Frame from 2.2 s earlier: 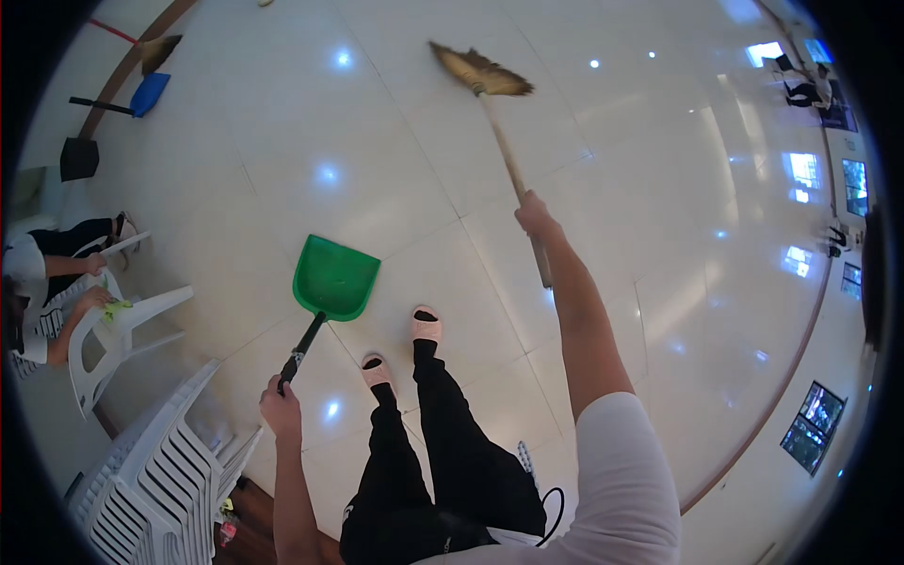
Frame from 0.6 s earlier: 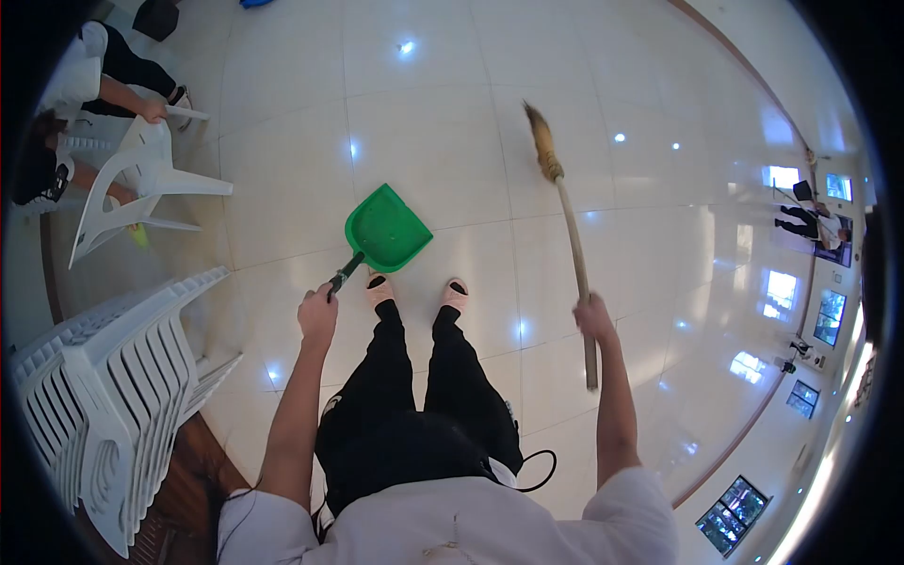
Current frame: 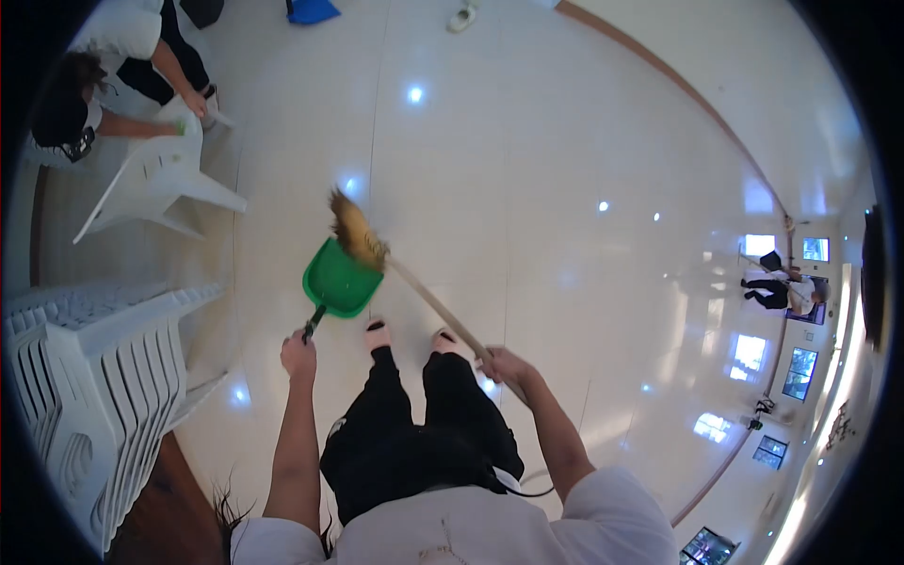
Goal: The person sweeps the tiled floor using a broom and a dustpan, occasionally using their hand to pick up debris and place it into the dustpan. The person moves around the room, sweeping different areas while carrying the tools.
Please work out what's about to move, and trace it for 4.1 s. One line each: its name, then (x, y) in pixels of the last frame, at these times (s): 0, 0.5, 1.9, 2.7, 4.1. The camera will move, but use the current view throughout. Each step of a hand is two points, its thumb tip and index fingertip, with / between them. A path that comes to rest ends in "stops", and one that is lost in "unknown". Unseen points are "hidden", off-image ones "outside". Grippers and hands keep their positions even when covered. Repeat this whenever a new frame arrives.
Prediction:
green dustpan with black handle: (340, 281) (340, 264) (299, 270) (316, 279) (313, 277)
straw broom with wooden handle: (421, 290) (543, 195) (413, 266) (509, 410) (407, 293)
left hand: (307, 335)/(303, 328) (302, 329)/(298, 324) (273, 312)/(273, 306) (250, 319)/(249, 309) (253, 311)/(252, 301)
right hand: (487, 366)/(479, 357) (550, 262)/(552, 263) (428, 328)/(432, 327) (492, 464)/(493, 462) (440, 356)/(441, 351)

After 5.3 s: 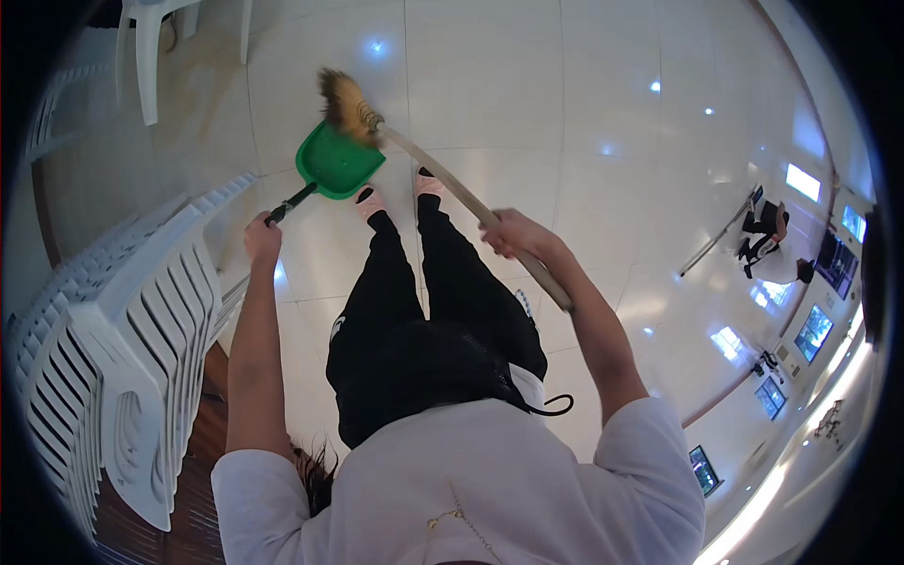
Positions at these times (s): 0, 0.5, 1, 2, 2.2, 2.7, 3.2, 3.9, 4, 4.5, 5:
green dustpan with black handle: (338, 160) (334, 162) (304, 212) (293, 265) (296, 274) (303, 292) (297, 267) (289, 268) (289, 268) (295, 263) (306, 285)
straw broom with wooden handle: (436, 168) (600, 226) (587, 180) (384, 193) (437, 186) (374, 191) (301, 277) (278, 218) (282, 230) (273, 125) (296, 258)
left hand: (271, 220)/(267, 210) (275, 262)/(269, 257) (290, 324)/(284, 320) (307, 329)/(302, 325) (316, 342)/(311, 337) (323, 346)/(319, 342) (315, 322)/(312, 318) (322, 320)/(318, 318) (319, 319)/(316, 318) (325, 317)/(321, 315) (333, 321)/(329, 317)
right hand: (488, 235)/(486, 230) (604, 300)/(607, 296) (582, 237)/(584, 241) (466, 273)/(466, 259) (474, 247)/(477, 243) (415, 233)/(420, 235) (347, 281)/(346, 271) (295, 196)/(289, 190) (300, 194)/(296, 188) (310, 117)/(311, 108) (315, 250)/(318, 241)

